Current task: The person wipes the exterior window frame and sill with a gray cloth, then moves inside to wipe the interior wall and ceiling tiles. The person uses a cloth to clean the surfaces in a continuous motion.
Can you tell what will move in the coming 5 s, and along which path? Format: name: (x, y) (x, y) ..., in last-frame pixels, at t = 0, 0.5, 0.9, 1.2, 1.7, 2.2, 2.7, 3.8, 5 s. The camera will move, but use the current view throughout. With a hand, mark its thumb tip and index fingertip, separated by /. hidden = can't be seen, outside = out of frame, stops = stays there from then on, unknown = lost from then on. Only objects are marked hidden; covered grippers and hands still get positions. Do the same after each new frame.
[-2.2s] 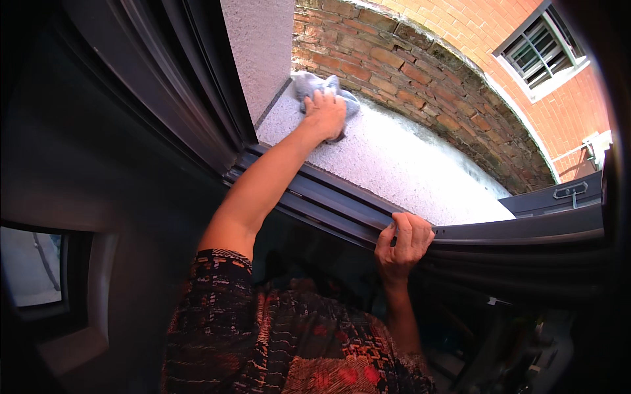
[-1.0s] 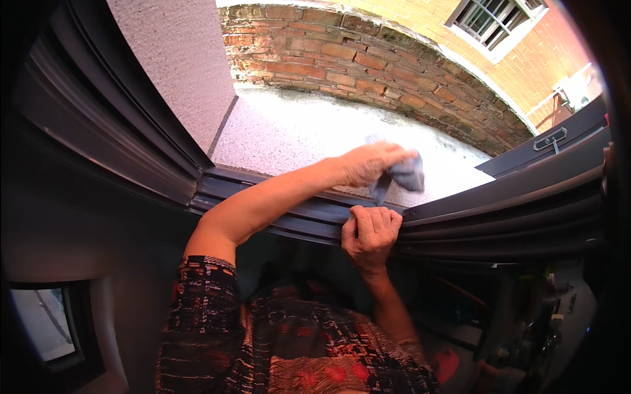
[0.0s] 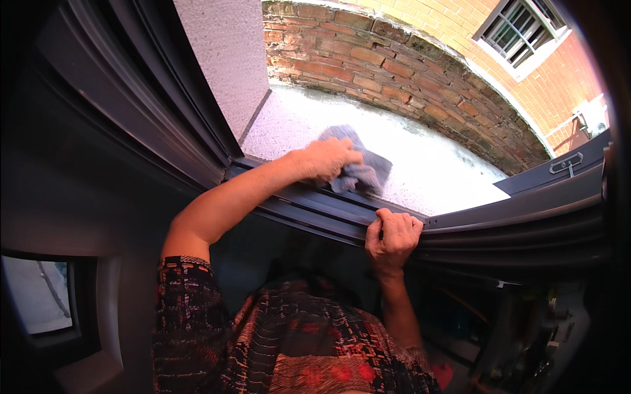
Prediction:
gray cloth: (353, 163) (303, 124) (337, 153) (326, 174) (259, 144) (306, 45) (269, 78) (274, 52) (291, 72)
left hand: (342, 171)/(354, 166) (318, 147)/(324, 137) (329, 164)/(344, 140) (320, 178)/(333, 144) (302, 202)/(292, 167) (296, 193)/(293, 164) (296, 193)/(289, 168) (293, 189)/(286, 177) (295, 189)/(289, 178)
right hand: (381, 218)/(381, 212) (385, 216)/(385, 210) (368, 213)/(393, 178) (318, 183)/(330, 130) (265, 151)/(251, 136) (296, 44)/(309, 44) (269, 75)/(279, 68) (277, 36)/(278, 39) (296, 85)/(304, 82)

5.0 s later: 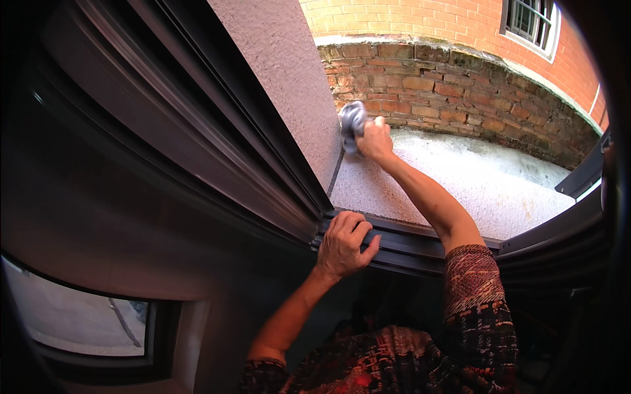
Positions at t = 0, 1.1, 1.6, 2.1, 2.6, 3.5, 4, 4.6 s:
gray cloth: (352, 125) (338, 194) (90, 17) (272, 159) (168, 68) (339, 222) (443, 243) (372, 193)
left hand: (376, 237)/(369, 229) (374, 238)/(368, 234) (378, 239)/(369, 234) (373, 250)/(365, 238) (377, 242)/(369, 239) (360, 292)/(355, 293) (354, 271)/(350, 255) (342, 279)/(337, 257)
right hand: (360, 136)/(365, 132) (346, 202)/(332, 189) unknown

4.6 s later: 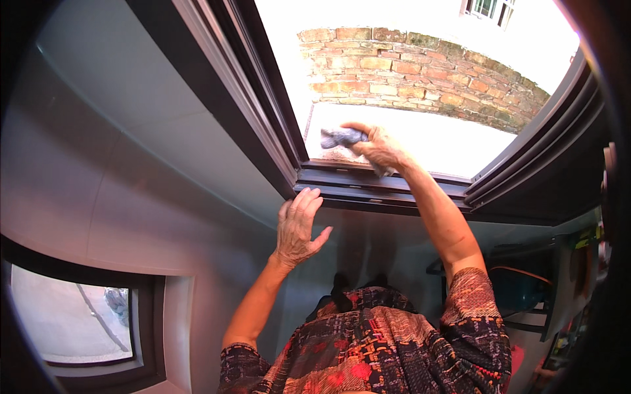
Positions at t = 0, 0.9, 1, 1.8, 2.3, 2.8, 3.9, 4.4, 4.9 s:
gray cloth: (347, 141) (308, 164) (306, 175) (349, 189) (436, 188) (402, 190) (388, 127) (448, 159) (320, 133)
left hand: (327, 226)/(321, 199) (316, 234)/(298, 216) (319, 231)/(302, 213) (348, 225)/(327, 174) (344, 220)/(340, 178) (353, 226)/(337, 176) (350, 225)/(341, 179) (348, 226)/(340, 185) (346, 223)/(343, 188)
right hand: (350, 149)/(340, 131) (320, 175)/(299, 163) (319, 188)/(302, 177) (344, 205)/(338, 188) (439, 203)/(443, 188) (413, 192)/(405, 192) (357, 149)/(350, 143) (438, 151)/(436, 144) (330, 142)/(314, 130)

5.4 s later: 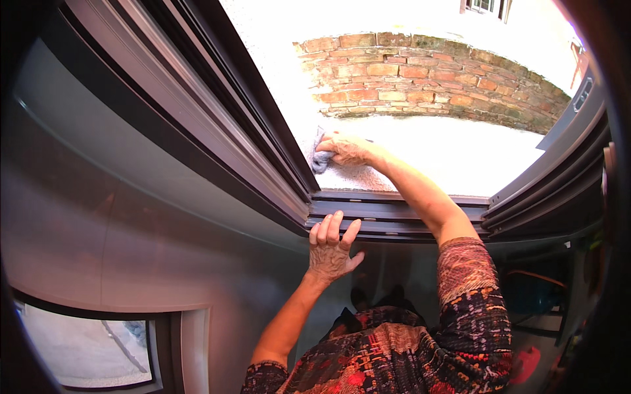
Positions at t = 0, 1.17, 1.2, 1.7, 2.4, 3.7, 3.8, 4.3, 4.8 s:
gray cloth: (322, 153) (382, 223) (391, 223) (480, 241) (534, 232) (519, 234) (514, 232) (513, 238) (518, 234)
dark-framed sliding glass window panel: (567, 128) (567, 128) (567, 128) (567, 128) (555, 128) (559, 107) (553, 106) (541, 120) (518, 103)
left hand: (361, 251)/(358, 222) (331, 257)/(302, 234) (336, 256)/(309, 233) (425, 240)/(424, 218) (520, 202)/(513, 153) (523, 181)/(507, 167) (515, 188)/(501, 167) (480, 179)/(472, 159) (420, 165)/(368, 144)
right hand: (329, 147)/(322, 146) (365, 251)/(358, 242) (374, 250)/(367, 240) (460, 257)/(457, 247) (529, 252)/(533, 238) (501, 244)/(511, 229) (500, 242)/(508, 229) (504, 243)/(511, 230) (510, 240)/(516, 227)

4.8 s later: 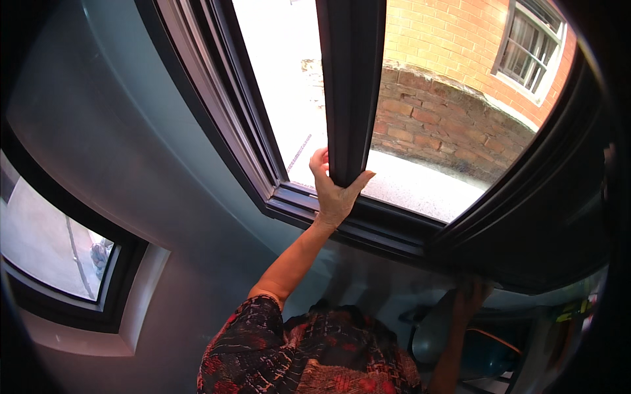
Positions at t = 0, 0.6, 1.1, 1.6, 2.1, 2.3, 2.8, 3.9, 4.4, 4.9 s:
gray cloth: (475, 284) (473, 285) (433, 251) (360, 21) (322, 44) outside (345, 170) (370, 199) (388, 219) (350, 217)
dark-framed sliding glass window panel: (444, 118) (413, 108) (403, 63) (387, 26) (387, 26) (387, 26) (387, 26) (387, 26) (404, 121) (398, 114)
left hand: (372, 174)/(334, 147) (316, 156)/(274, 146) (297, 154)/(283, 143) (297, 160)/(284, 144) (299, 163)/(280, 145) (307, 166)/(278, 145) (319, 182)/(281, 144) (319, 189)/(283, 143) (320, 176)/(284, 141) (331, 189)/(294, 141)
right hand: (465, 287)/(474, 276) (463, 289)/(474, 278) (428, 278)/(439, 260) (341, 37)/(326, 8) (309, 58)/(281, 51) outside (325, 179)/(317, 165) (356, 208)/(360, 189) (381, 222)/(384, 220) (337, 224)/(336, 215)

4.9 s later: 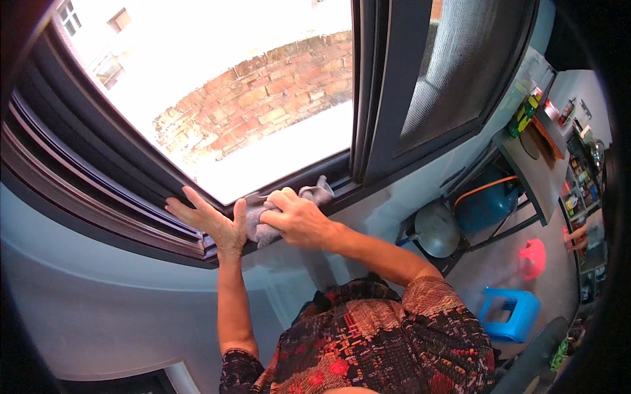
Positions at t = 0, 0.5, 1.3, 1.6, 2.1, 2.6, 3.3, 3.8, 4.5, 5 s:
gray cloth: (281, 210) (381, 143) (379, 183) (437, 154) (453, 155) (400, 190) (266, 250) (215, 276) (277, 268) (268, 315)
dark-framed sliding glass window panel: (242, 89) (271, 60) (329, 73) (384, 64) (409, 80) (396, 68) (375, 80) stops
left hand: (246, 202)/(184, 190) (227, 183)/(193, 177) (302, 138)/(276, 127) (308, 130)/(282, 127) (363, 139)/(299, 117) (400, 137)/(324, 114) (277, 290)/(266, 294) (254, 328)/(249, 328) (260, 303)/(255, 301) (273, 308)/(250, 301)
right hand: (277, 224)/(268, 218) (382, 161)/(393, 136) (390, 185)/(391, 168) (437, 160)/(450, 143) (451, 146)/(453, 145) (399, 177)/(391, 189) (266, 244)/(276, 264) (215, 270)/(228, 287) (284, 280)/(267, 273) (282, 302)/(236, 305)

